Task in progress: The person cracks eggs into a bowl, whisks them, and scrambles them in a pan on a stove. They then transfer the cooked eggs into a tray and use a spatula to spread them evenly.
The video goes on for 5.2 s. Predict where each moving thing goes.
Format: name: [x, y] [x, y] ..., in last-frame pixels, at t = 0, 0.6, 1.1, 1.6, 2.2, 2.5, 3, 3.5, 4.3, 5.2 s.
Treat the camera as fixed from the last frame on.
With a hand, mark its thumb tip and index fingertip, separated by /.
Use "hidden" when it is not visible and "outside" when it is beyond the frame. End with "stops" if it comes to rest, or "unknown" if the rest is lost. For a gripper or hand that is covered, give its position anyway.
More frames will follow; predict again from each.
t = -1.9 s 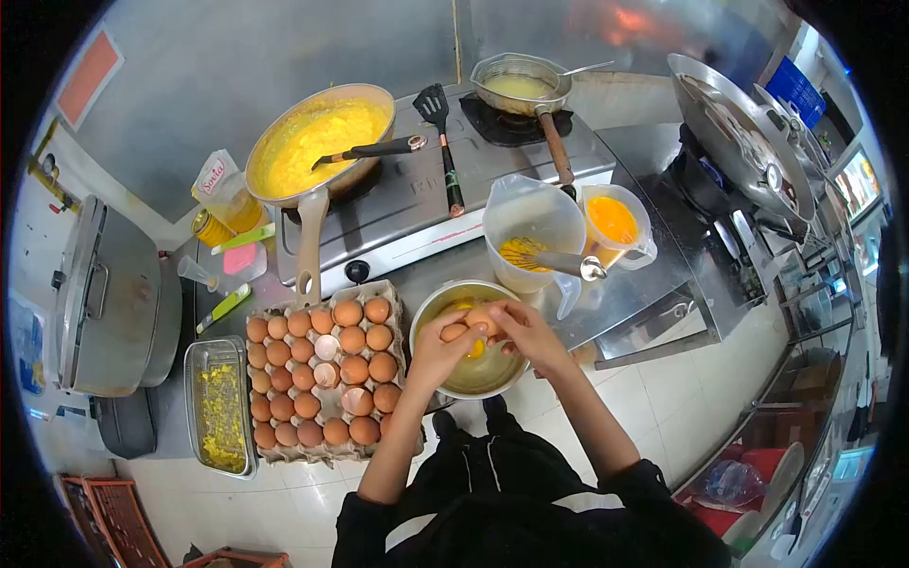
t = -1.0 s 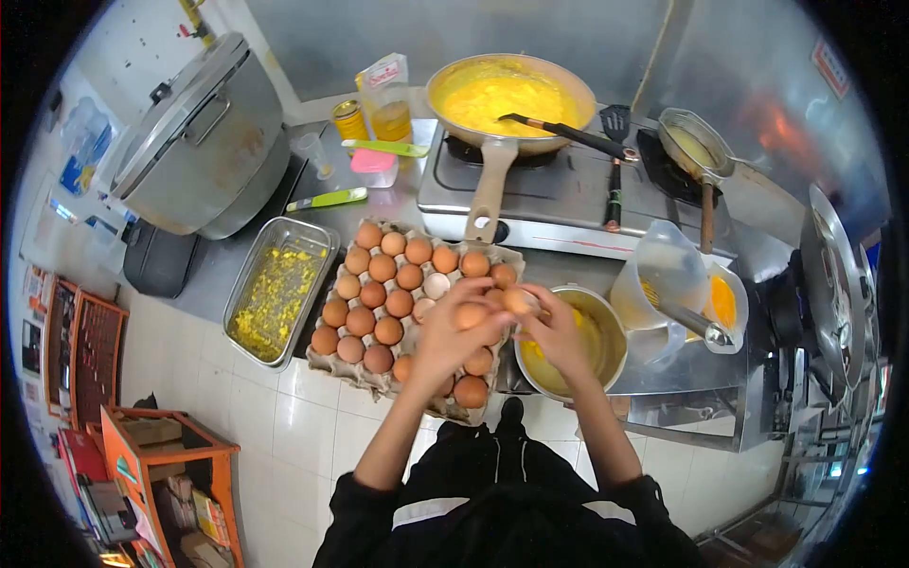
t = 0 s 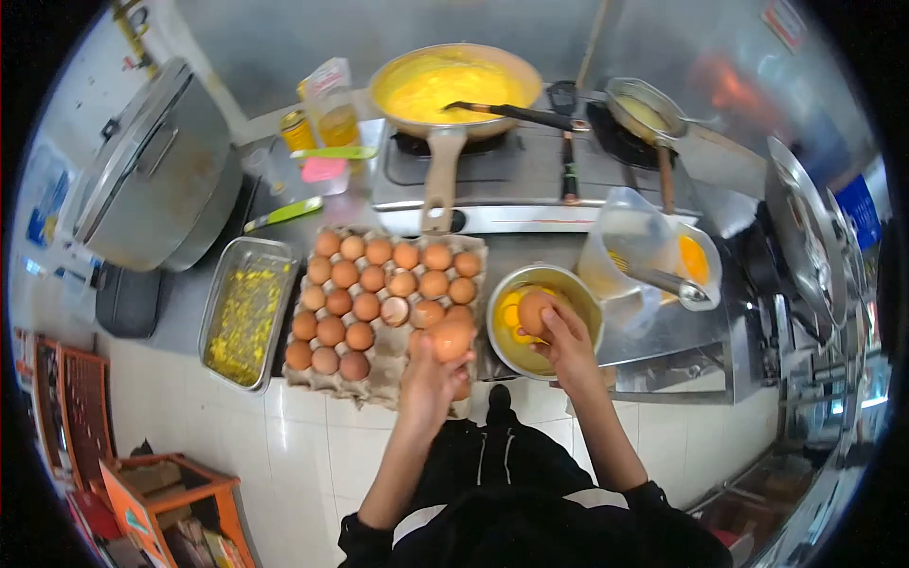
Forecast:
brown egg: [450, 338] [550, 308] [549, 311] [551, 309] [523, 325] [295, 417] [313, 404] [545, 307] hidden [397, 336]
brown egg: [535, 311] [594, 310] [572, 307] [567, 306] [546, 309] [374, 369] [380, 369] stops
brown egg: [354, 365] [354, 365] [354, 365] [354, 365] [354, 365] [354, 365] [351, 361] [588, 307] [571, 302] [438, 367]
left hand: [420, 337]/[450, 325] [548, 306]/[549, 299] [575, 319]/[570, 296] [567, 321]/[567, 291] [530, 329]/[524, 277] [297, 399]/[281, 391] [298, 414]/[299, 393] [535, 296]/[546, 290] [576, 312]/[574, 284] [416, 361]/[376, 313]
right hand: [540, 315]/[530, 299] [596, 314]/[611, 296] [589, 314]/[586, 296] [574, 320]/[575, 291] [534, 335]/[542, 293] [367, 387]/[368, 346] [362, 370]/[356, 347] [581, 323]/[610, 292] [584, 319]/[584, 285] [429, 376]/[425, 303]

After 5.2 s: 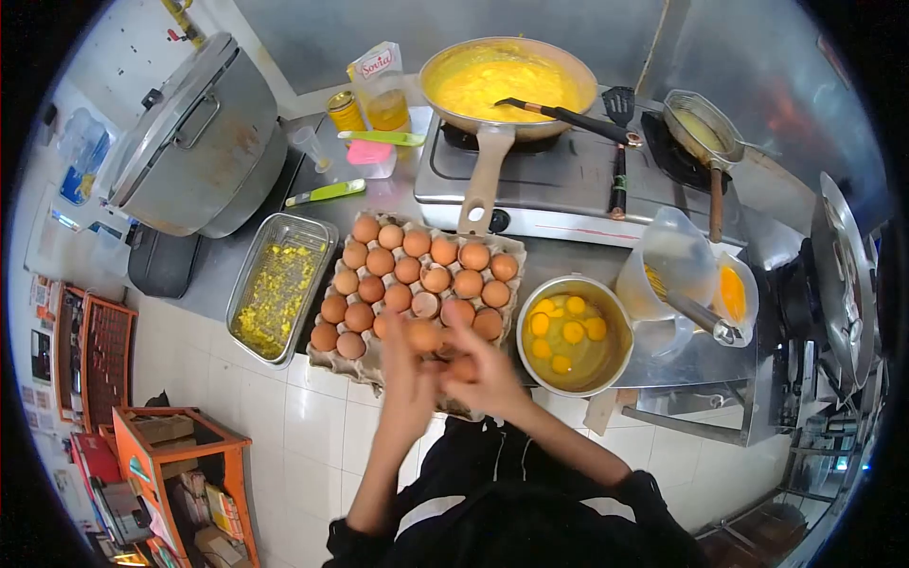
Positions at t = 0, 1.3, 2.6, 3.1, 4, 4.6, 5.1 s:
brown egg: [422, 337] [395, 293] [584, 321] [576, 324] [300, 387] [540, 319] [592, 326]
brown egg: [460, 369] [377, 356] stops
brown egg: [384, 325] [598, 372] [599, 324] [595, 318] [497, 313] [428, 308] [428, 308]
brown egg: [398, 297] [398, 297] [398, 297] [398, 297] [513, 313] [593, 323] [627, 333]
left hand: [437, 363]/[404, 311] [404, 321]/[400, 282] [601, 339]/[600, 308] [584, 336]/[596, 301] [279, 380]/[291, 363] [518, 311]/[542, 309] [594, 318]/[596, 319]
right hand: [448, 379]/[454, 307] [623, 351]/[594, 347] [611, 342]/[617, 308] [617, 342]/[612, 306] [388, 303]/[382, 287] [600, 326]/[600, 306] [630, 341]/[646, 314]

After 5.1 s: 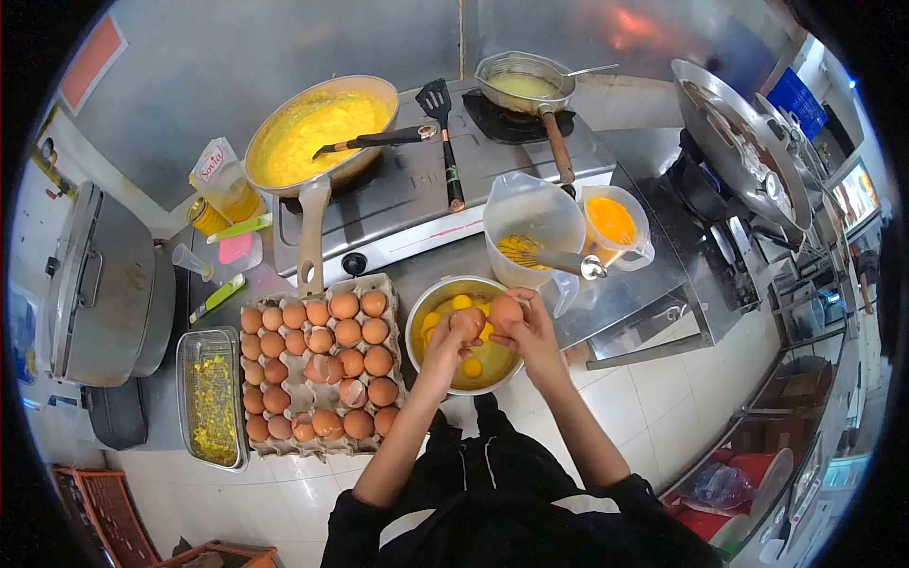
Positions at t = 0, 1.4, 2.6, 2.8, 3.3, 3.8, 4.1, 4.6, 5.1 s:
brown egg: [466, 322] [370, 398] [497, 307] [493, 307] [492, 317] [479, 312] [476, 310] [472, 314] hidden
brown egg: [295, 342] hidden [469, 314] [466, 317] [453, 323] [455, 321] [455, 317] [354, 364] [264, 404]
left hand: [461, 315]/[470, 314] [279, 362]/[269, 337] [455, 307]/[471, 299] [453, 308]/[466, 301] [456, 315]/[454, 299] [476, 327]/[473, 303] [473, 327]/[472, 303] [465, 329]/[463, 298] [280, 398]/[249, 388]
right hand: [503, 322]/[512, 288] [355, 413]/[338, 351] [494, 326]/[508, 278] [490, 327]/[501, 283] [505, 306]/[493, 306] [487, 330]/[476, 293] [486, 329]/[473, 293] [488, 329]/[477, 296] [299, 415]/[274, 365]

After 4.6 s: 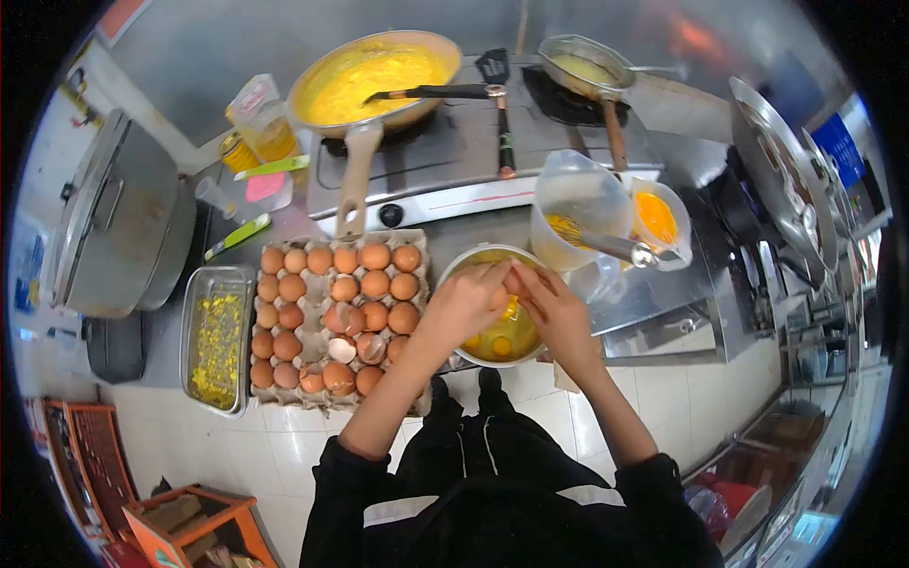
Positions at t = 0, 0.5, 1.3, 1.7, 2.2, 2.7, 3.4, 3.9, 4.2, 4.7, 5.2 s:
round metal bowl: [496, 307] [496, 307] [496, 307] [495, 303] [539, 324] [694, 151] [649, 138] [650, 137] [709, 147] [499, 315] [488, 303]
brown egg: [377, 318] [270, 350] hidden hidden hidden hidden hidden hidden hidden hidden hidden
left hand: [504, 297]/[507, 265] [295, 343]/[263, 330] [313, 363]/[294, 329] [337, 375]/[329, 347] [301, 358]/[293, 335] [275, 375]/[266, 354] [268, 382]/[258, 364] [271, 378]/[264, 360] [280, 367]/[268, 349] [254, 358]/[250, 339] [300, 232]/[311, 217]
right hand: [527, 301]/[523, 264] [315, 364]/[298, 306] [543, 350]/[546, 325] [526, 336]/[515, 338] [606, 370]/[593, 358] [758, 230]/[734, 234] [701, 181]/[716, 141] [694, 192]/[721, 146] [737, 198]/[738, 190] [547, 361]/[542, 357] [481, 209]/[486, 167]

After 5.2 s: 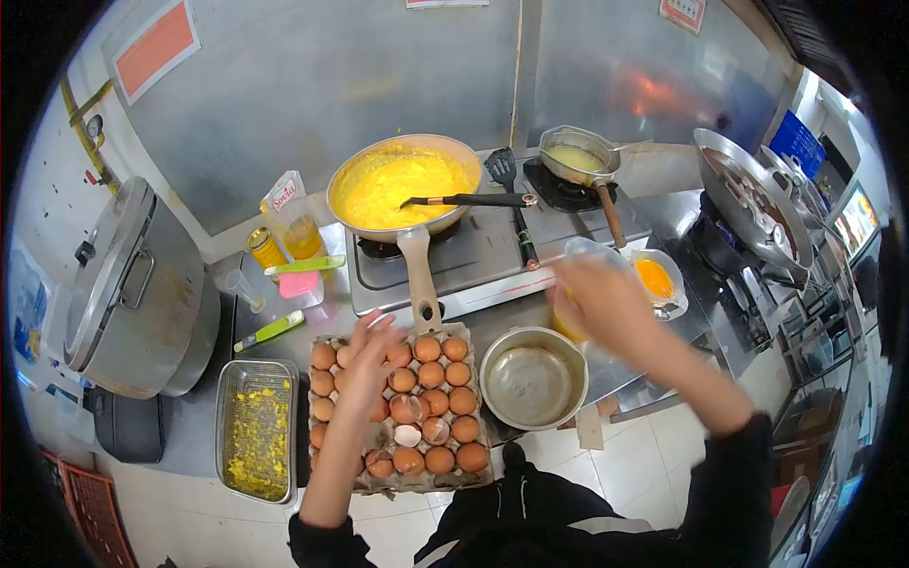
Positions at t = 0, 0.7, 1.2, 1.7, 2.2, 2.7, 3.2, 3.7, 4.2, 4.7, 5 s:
black-handled silicone spatula: [467, 199] [450, 207] [435, 117] [438, 179] [436, 156] [404, 149] [417, 141] [432, 131] [381, 201] [388, 201] [434, 190]
left hand: [385, 329]/[384, 316] [414, 270]/[431, 277] stops
right hand: [552, 301]/[552, 269] [480, 206]/[486, 202] [456, 94]/[479, 97] [471, 174]/[472, 174] [455, 143]/[461, 124] [426, 140]/[421, 138] [449, 170]/[446, 164] [462, 111]/[440, 113] [410, 194]/[412, 192] [427, 184]/[430, 183] [457, 174]/[455, 172]

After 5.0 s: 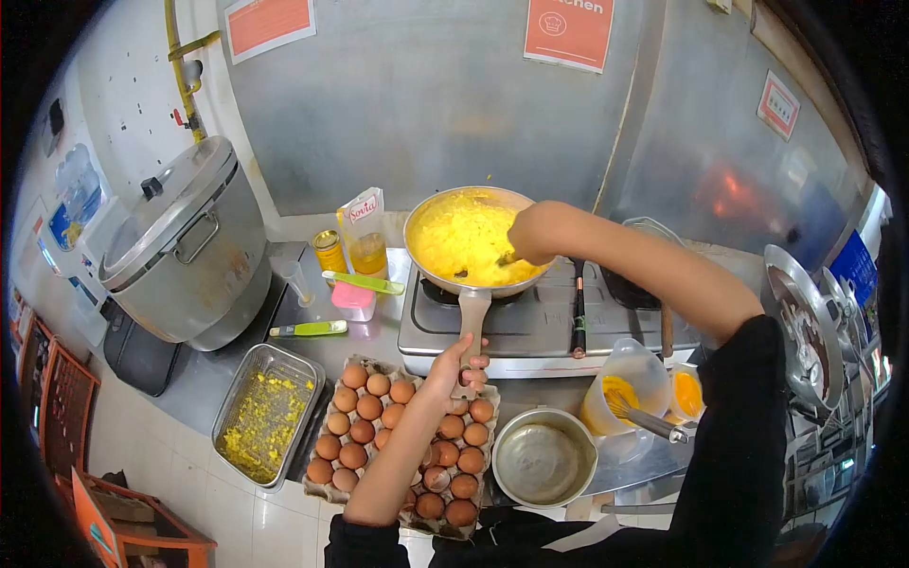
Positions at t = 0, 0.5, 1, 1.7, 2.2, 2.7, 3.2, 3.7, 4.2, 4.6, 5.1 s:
beige frying pan with scrambled eggs: [480, 240] [481, 240] [484, 238] [484, 238] [491, 239] [492, 240] [492, 239] [492, 238] [493, 238] [477, 244] [463, 256]
black-handled silicone spatula: [510, 258] [520, 220] [463, 207] [464, 229] [500, 251] [478, 229] [481, 221] [476, 228] [530, 225] [495, 245] [515, 245]
left hand: [470, 332]/[483, 341] [456, 327]/[484, 343] [462, 332]/[485, 346] [462, 331]/[484, 348] [462, 333]/[483, 348] [455, 337]/[475, 357] [455, 336]/[475, 357] [455, 334]/[472, 356] [449, 331]/[471, 350] [461, 336]/[470, 348] [460, 327]/[470, 341]
right hand: [537, 255]/[535, 252] [555, 193]/[572, 195] [484, 223]/[484, 224] [504, 239]/[511, 240] [541, 238]/[545, 241] [526, 226]/[531, 231] [526, 248]/[520, 243] [531, 231]/[531, 232] [586, 211]/[563, 205] [537, 233]/[529, 227] [554, 221]/[549, 219]

